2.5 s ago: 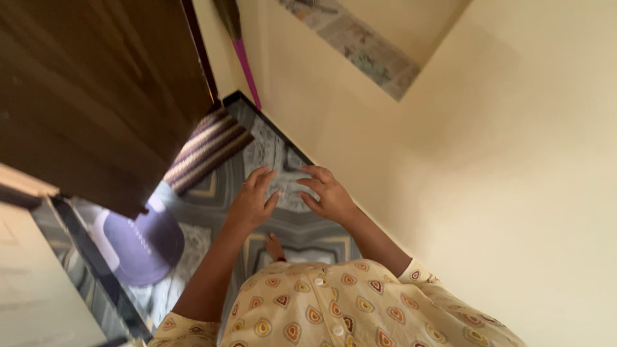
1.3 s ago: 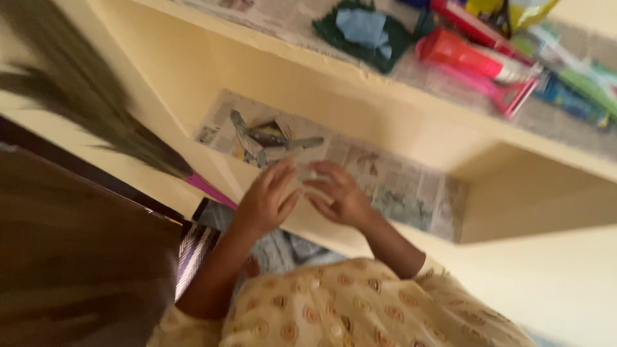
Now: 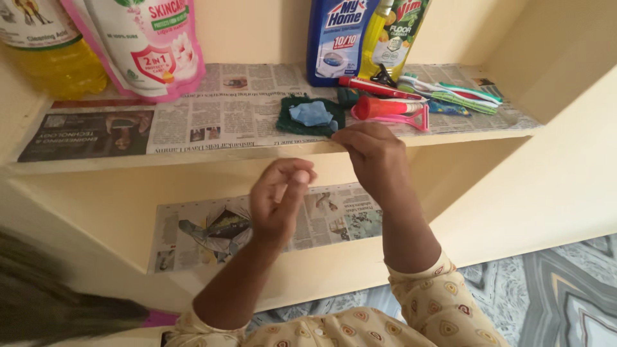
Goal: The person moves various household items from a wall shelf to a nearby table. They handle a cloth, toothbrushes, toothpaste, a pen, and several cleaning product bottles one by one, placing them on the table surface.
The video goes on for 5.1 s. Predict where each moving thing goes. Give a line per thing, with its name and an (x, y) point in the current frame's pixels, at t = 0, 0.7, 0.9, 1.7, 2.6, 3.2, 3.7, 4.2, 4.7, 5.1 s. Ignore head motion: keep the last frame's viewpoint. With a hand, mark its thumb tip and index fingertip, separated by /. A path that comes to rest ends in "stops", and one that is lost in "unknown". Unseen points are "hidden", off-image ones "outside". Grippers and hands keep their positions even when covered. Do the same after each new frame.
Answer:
green scrub pad with blue soap piece: (310, 116) (322, 146) (320, 172) (360, 218) (545, 342) outside outside outside outside outside
left hand: (305, 175)/(311, 166) (276, 166)/(313, 149) (280, 168)/(320, 149) (333, 196)/(361, 185) (535, 320)/(544, 335) outside outside outside outside outside
right hand: (345, 141)/(338, 134) (353, 177)/(346, 166) (346, 206)/(342, 197) (414, 218)/(391, 195) outside/(565, 346) outside outside outside outside outside

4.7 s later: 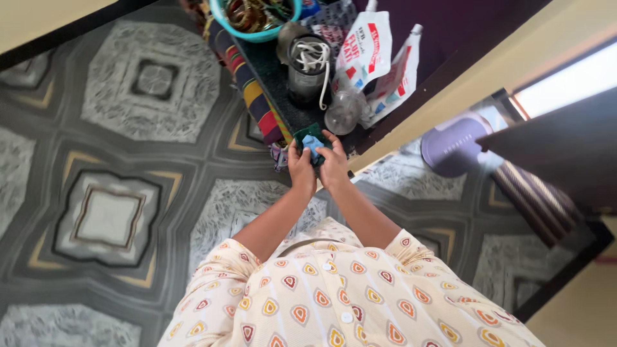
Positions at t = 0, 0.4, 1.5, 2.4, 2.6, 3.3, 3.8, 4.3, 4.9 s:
green scrub pad with blue soap piece: (312, 145) (316, 146) (317, 141) (415, 163) hidden hidden hidden hidden hidden
left hand: (307, 149)/(300, 137) (313, 151)/(305, 134) (310, 153)/(305, 134) (554, 241)/(578, 235) (600, 262)/outside outside outside outside outside
right hand: (318, 150)/(323, 132) (321, 153)/(325, 138) (337, 155)/(338, 147) (565, 252)/(572, 246) (613, 271)/outside outside outside outside outside

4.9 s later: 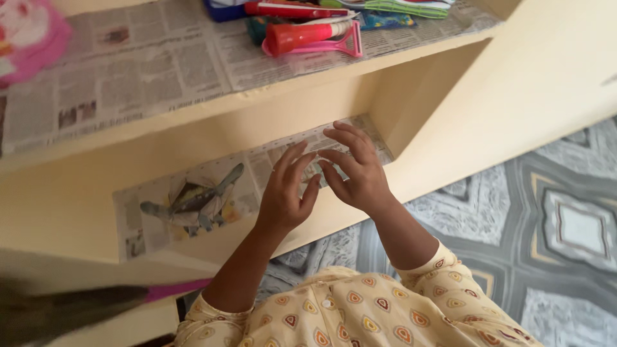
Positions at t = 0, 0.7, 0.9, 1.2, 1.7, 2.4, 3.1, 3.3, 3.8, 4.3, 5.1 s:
bunch of toothbrushes: (400, 6) (400, 6) (400, 6) (363, 5) outside (412, 80) (545, 149) (552, 164) outside outside outside
left hand: (317, 178)/(312, 153) (388, 115)/(387, 89) (407, 87)/(409, 67) (409, 74)/(406, 55) (427, 50)/(417, 33) (429, 109)/(422, 92) (551, 153)/(552, 144) (562, 162)/(565, 160) outside outside outside
right hand: (321, 162)/(322, 152) (394, 69)/(400, 50) (421, 22)/outside (408, 22)/outside (412, 16)/outside (429, 121)/(424, 87) (536, 172)/(557, 153) (543, 180)/(551, 169) (610, 183)/outside outside outside

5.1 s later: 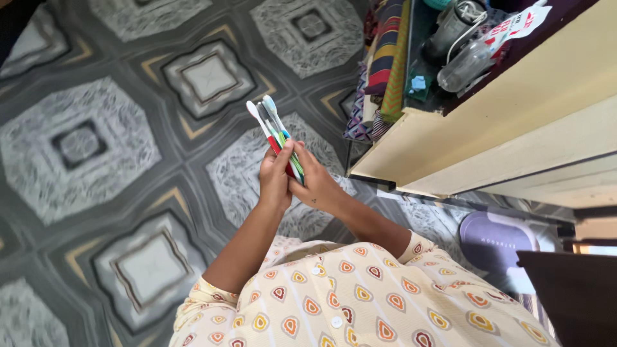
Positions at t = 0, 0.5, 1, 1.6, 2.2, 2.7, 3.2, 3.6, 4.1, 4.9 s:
bunch of toothbrushes: (281, 143) (305, 37) outside outside outside outside outside outside outside outside
left hand: (287, 143)/(292, 141) (311, 49)/(315, 47) outside outside outside outside outside outside outside outside
right hand: (289, 178)/(293, 140) (305, 70)/(322, 40) outside outside outside outside outside outside outside outside

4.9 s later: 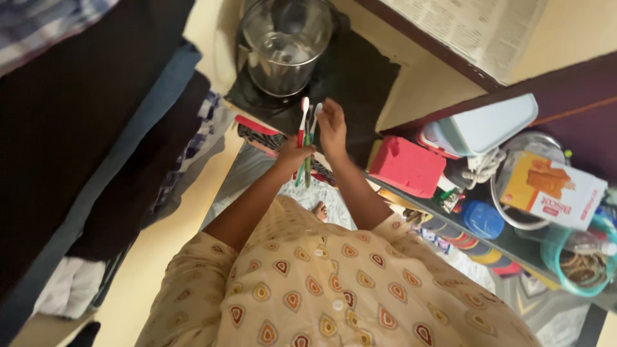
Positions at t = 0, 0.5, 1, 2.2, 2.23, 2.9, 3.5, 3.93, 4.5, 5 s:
bunch of toothbrushes: (307, 141) (328, 102) (332, 95) hidden hidden hidden hidden hidden hidden hidden
left hand: (314, 148)/(310, 146) (327, 108)/(322, 104) (347, 124)/(353, 109) outside outside outside outside outside outside outside
right hand: (320, 112)/(327, 98) (332, 114)/(332, 107) (350, 133)/(356, 120) outside outside outside outside outside outside outside

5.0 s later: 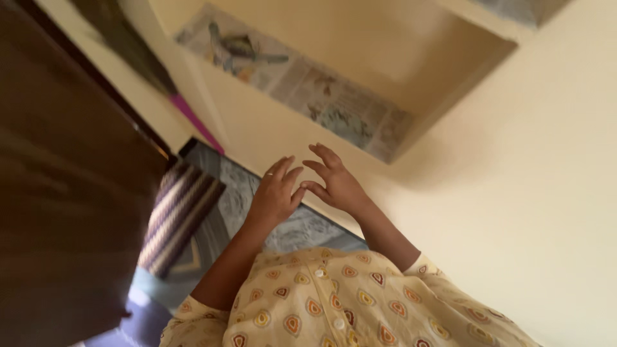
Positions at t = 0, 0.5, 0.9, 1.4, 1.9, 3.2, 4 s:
left hand: (304, 187)/(299, 166) (298, 57)/(300, 30) outside outside outside outside outside
right hand: (302, 185)/(304, 162) (306, 41)/(312, 11) outside outside outside outside outside

